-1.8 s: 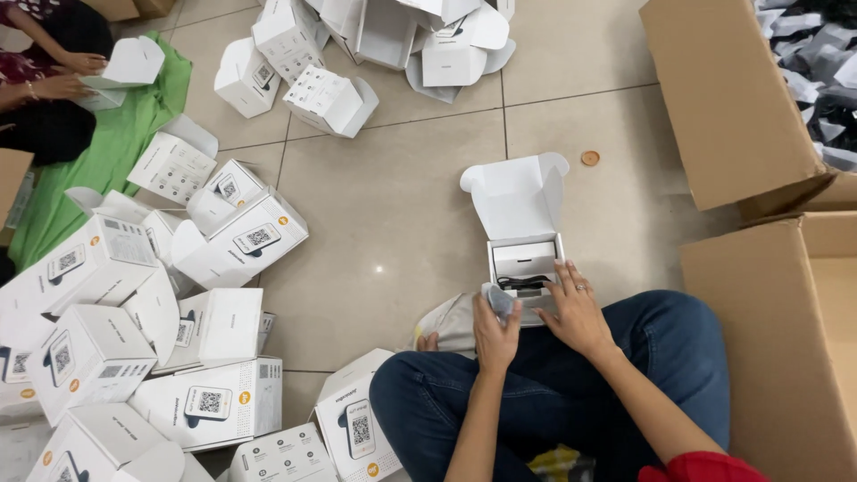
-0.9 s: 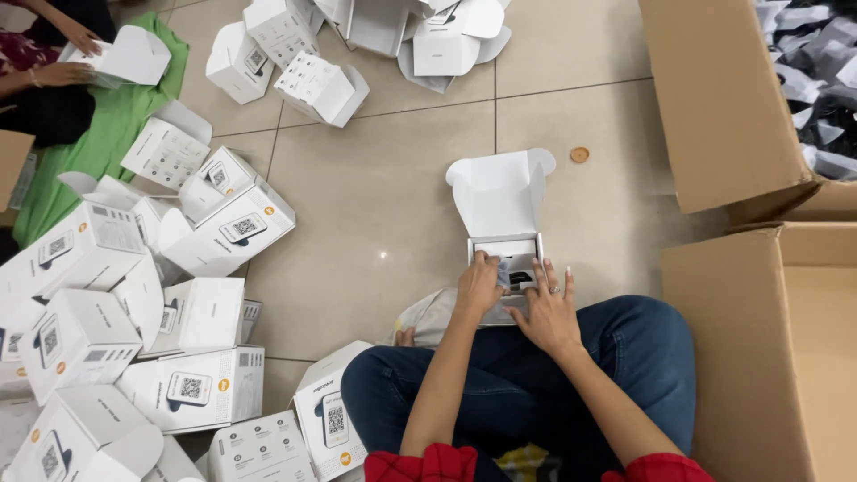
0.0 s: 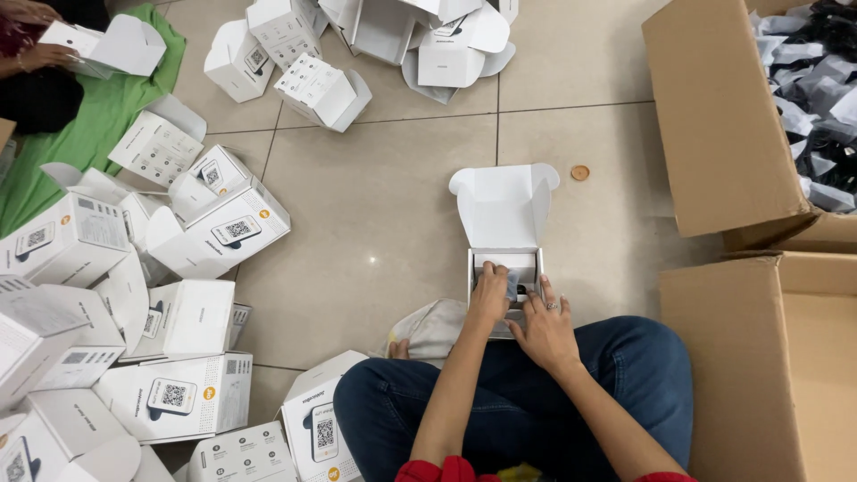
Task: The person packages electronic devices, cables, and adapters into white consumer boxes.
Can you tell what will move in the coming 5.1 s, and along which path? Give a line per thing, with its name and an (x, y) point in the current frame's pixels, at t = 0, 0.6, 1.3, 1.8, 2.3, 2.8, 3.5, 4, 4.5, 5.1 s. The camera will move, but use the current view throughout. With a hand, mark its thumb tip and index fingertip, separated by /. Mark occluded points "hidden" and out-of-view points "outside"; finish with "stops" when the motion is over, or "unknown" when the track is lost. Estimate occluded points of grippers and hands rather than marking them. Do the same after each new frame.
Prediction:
left hand: (501, 298)/(504, 273) (509, 292)/(493, 267) (498, 318)/(496, 307) (496, 314)/(495, 314) (490, 299)/(487, 300) (486, 273)/(482, 258) (503, 311)/(500, 271) (505, 296)/(488, 270) (487, 257)/(461, 236) (506, 322)/(489, 308)
right hand: (508, 323)/(528, 300) (509, 321)/(529, 300) (512, 319)/(531, 301) (515, 323)/(526, 297) (506, 332)/(544, 275) (506, 333)/(533, 279) (504, 333)/(538, 273) (507, 324)/(537, 277) (512, 321)/(538, 277) (534, 313)/(538, 303)

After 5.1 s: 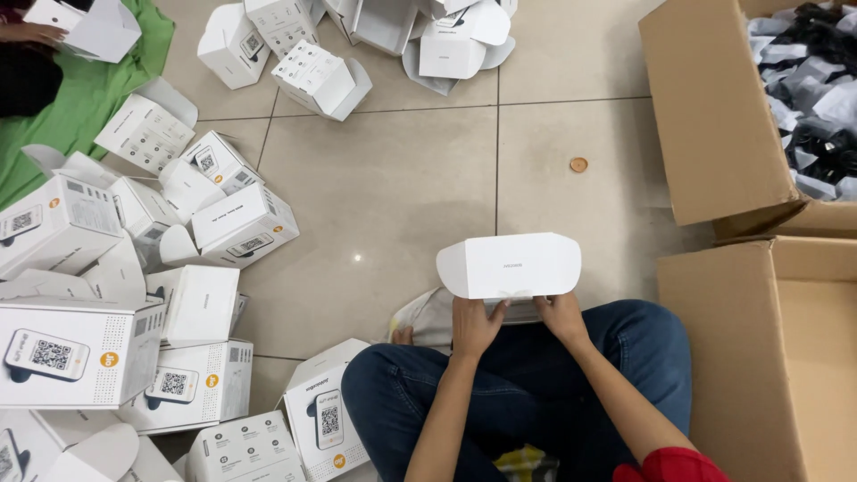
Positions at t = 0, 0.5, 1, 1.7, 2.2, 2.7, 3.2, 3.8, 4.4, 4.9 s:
left hand: (509, 300)/(492, 287) (488, 300)/(479, 293) (486, 308)/(482, 296) (499, 317)/(486, 298) (481, 274)/(460, 262) (491, 304)/(471, 295) (500, 316)/(484, 291) (499, 310)/(483, 288) (497, 313)/(482, 295) (495, 312)/(475, 297)
right hand: (535, 293)/(538, 283) (540, 288)/(543, 306) (536, 307)/(537, 300) (526, 325)/(541, 317) (532, 256)/(540, 230) (517, 290)/(542, 281) (515, 288)/(532, 293) (517, 289)/(535, 290) (509, 305)/(535, 283) (509, 306)/(536, 287)

